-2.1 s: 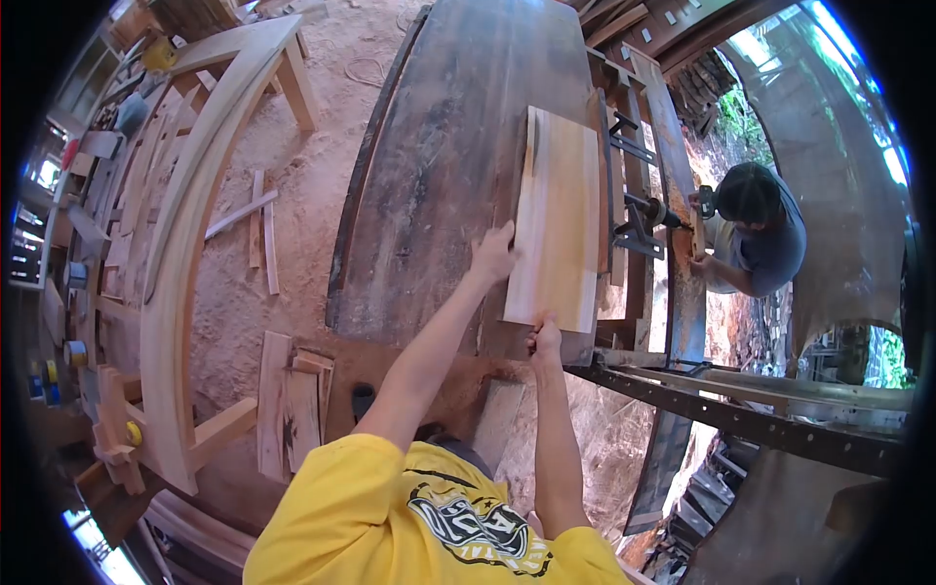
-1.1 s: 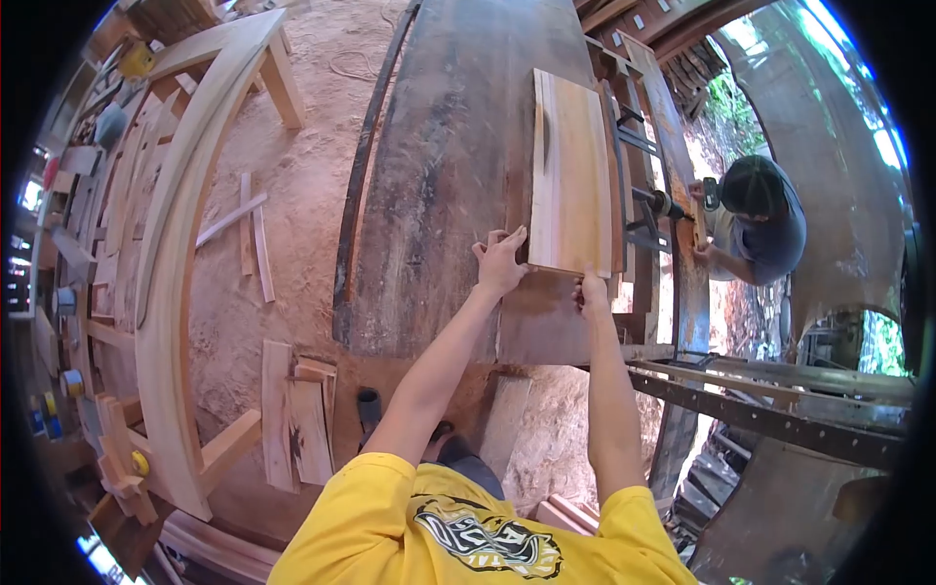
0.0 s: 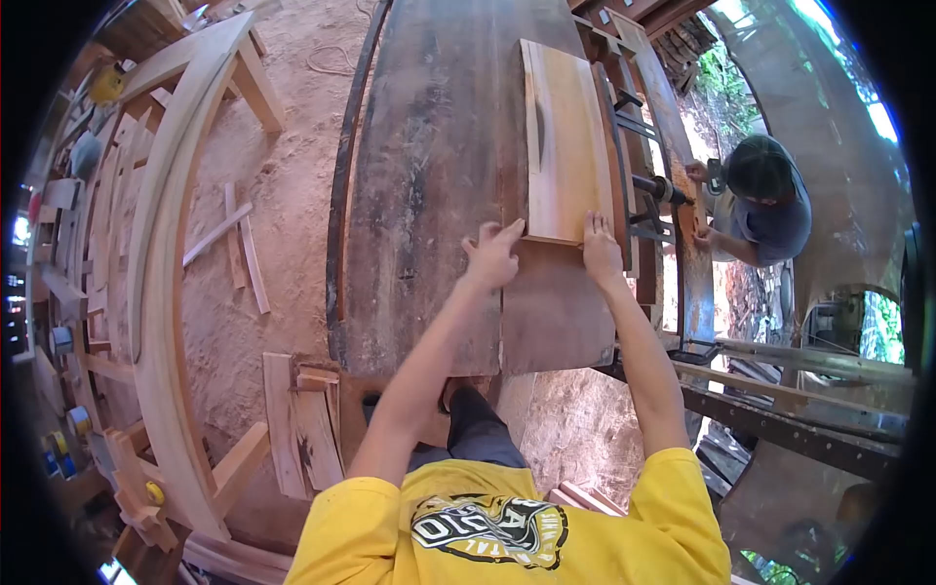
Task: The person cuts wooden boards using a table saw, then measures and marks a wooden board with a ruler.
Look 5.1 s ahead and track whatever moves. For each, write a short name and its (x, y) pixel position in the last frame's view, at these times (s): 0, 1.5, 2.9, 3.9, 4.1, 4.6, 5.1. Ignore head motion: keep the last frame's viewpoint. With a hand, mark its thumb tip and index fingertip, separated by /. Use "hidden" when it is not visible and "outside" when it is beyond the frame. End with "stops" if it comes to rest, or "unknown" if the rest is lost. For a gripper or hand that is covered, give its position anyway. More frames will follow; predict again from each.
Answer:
wide yellowish wooden board: (566, 140) (564, 73) outside (510, 3) (489, 19) (409, 171) (389, 260)
thin pale wood strip: hidden (527, 90) (325, 108) (253, 183) stops
left hand: (507, 259)/(511, 221) (363, 208)/(348, 221) (361, 203)/(351, 221) (452, 32)/(442, 18) (428, 62)/(415, 46) (362, 294)/(338, 274) (345, 357)/(338, 362)
right hand: (586, 242)/(592, 213) (584, 143)/(582, 124) (312, 106)/(320, 105) (464, 27)/(516, 36) (442, 57)/(501, 55) (389, 290)/(444, 252) (397, 374)/(426, 336)

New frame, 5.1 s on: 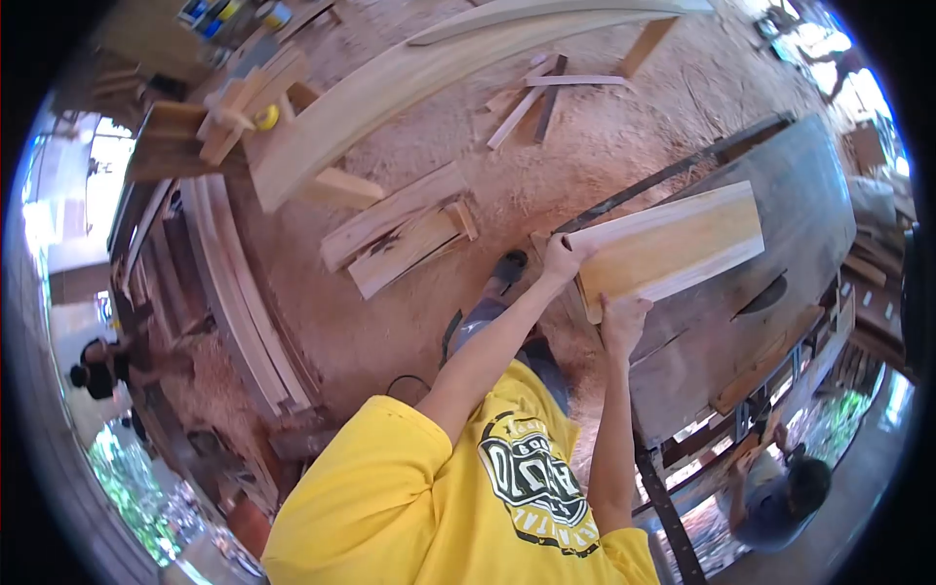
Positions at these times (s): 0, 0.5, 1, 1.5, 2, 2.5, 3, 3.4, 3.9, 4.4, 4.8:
wide yellowish wooden board: (670, 246) (521, 300) (373, 303) (384, 254) (405, 247) stops
left hand: (593, 248)/(576, 243) (403, 325)/(398, 317) (302, 336)/(303, 326) (327, 267)/(324, 261) (346, 298)/(345, 295) (396, 369)/(388, 365) outside outside unknown
right hand: (604, 296)/(639, 302) (555, 318)/(543, 308) (379, 297)/(382, 297) (376, 299)/(383, 300) (423, 372)/(428, 375) (504, 419)/(511, 416) outside stops

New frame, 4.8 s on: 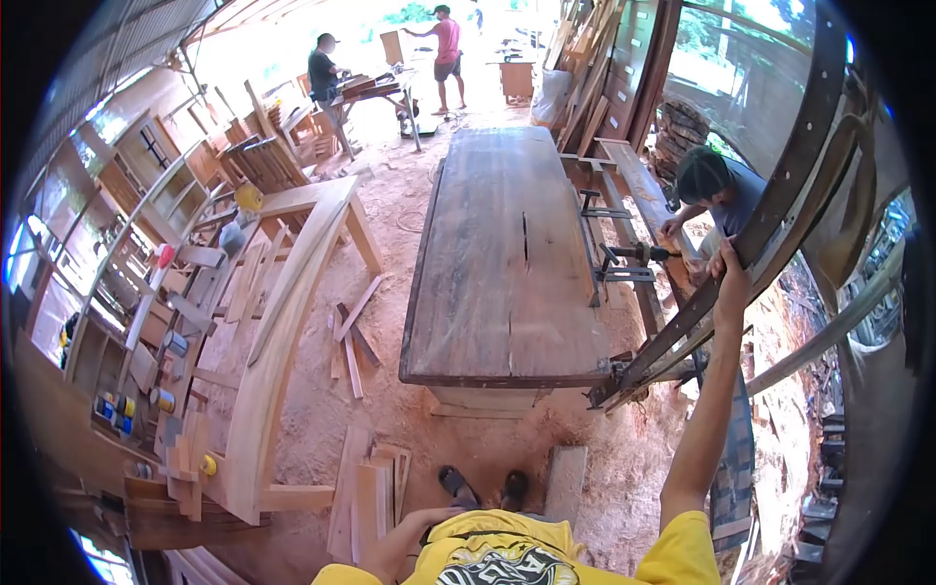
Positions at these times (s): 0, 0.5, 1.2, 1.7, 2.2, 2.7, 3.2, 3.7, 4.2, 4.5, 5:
left hand: (461, 512)/(467, 508) (448, 511)/(448, 523) (413, 390)/(406, 380) (432, 331)/(409, 333) (432, 330)/(409, 332) (432, 331)/(408, 333) (432, 331)/(408, 334) (428, 327)/(407, 330) (436, 331)/(413, 330) (431, 328)/(405, 331) (431, 332)/(406, 333)
right hand: (725, 239)/(723, 246) (723, 238)/(720, 252) (725, 239)/(725, 246) (729, 239)/(727, 251) (728, 238)/(727, 252) (734, 242)/(727, 246) (775, 241)/(803, 245) (793, 249)/(812, 251) (802, 213)/(779, 216) (802, 217)/(771, 208) (804, 216)/(764, 198)

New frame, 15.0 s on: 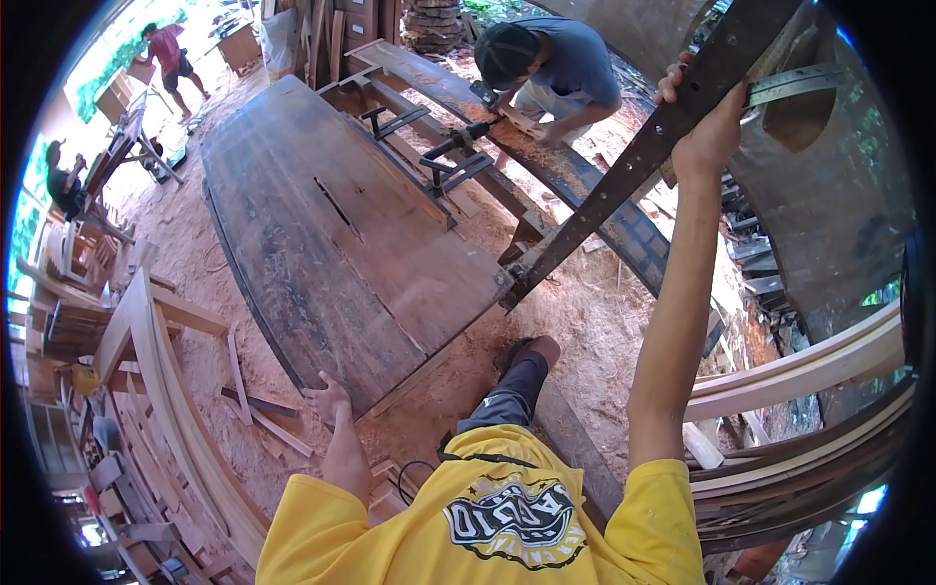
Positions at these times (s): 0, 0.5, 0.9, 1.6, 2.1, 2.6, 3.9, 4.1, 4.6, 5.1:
metal ruler: (790, 83) (788, 83) (789, 83) (789, 84) (791, 83) (791, 82) hidden hidden (277, 468) (221, 400)
left hand: (321, 373)/(303, 392) (321, 373)/(303, 393) (322, 373)/(303, 393) (321, 373)/(302, 392) (321, 373)/(302, 393) (322, 373)/(304, 393) (322, 377)/(304, 393) (335, 406)/(312, 406) (280, 540)/(268, 541) (258, 518)/(255, 535)
right hand: (742, 78)/(679, 58) (742, 77)/(680, 58) (741, 77)/(680, 58) (743, 78)/(679, 57) (741, 80)/(679, 58) (743, 80)/(680, 59) (729, 73)/(698, 56) (681, 122)/(667, 104) (289, 473)/(303, 462) (228, 407)/(237, 402)

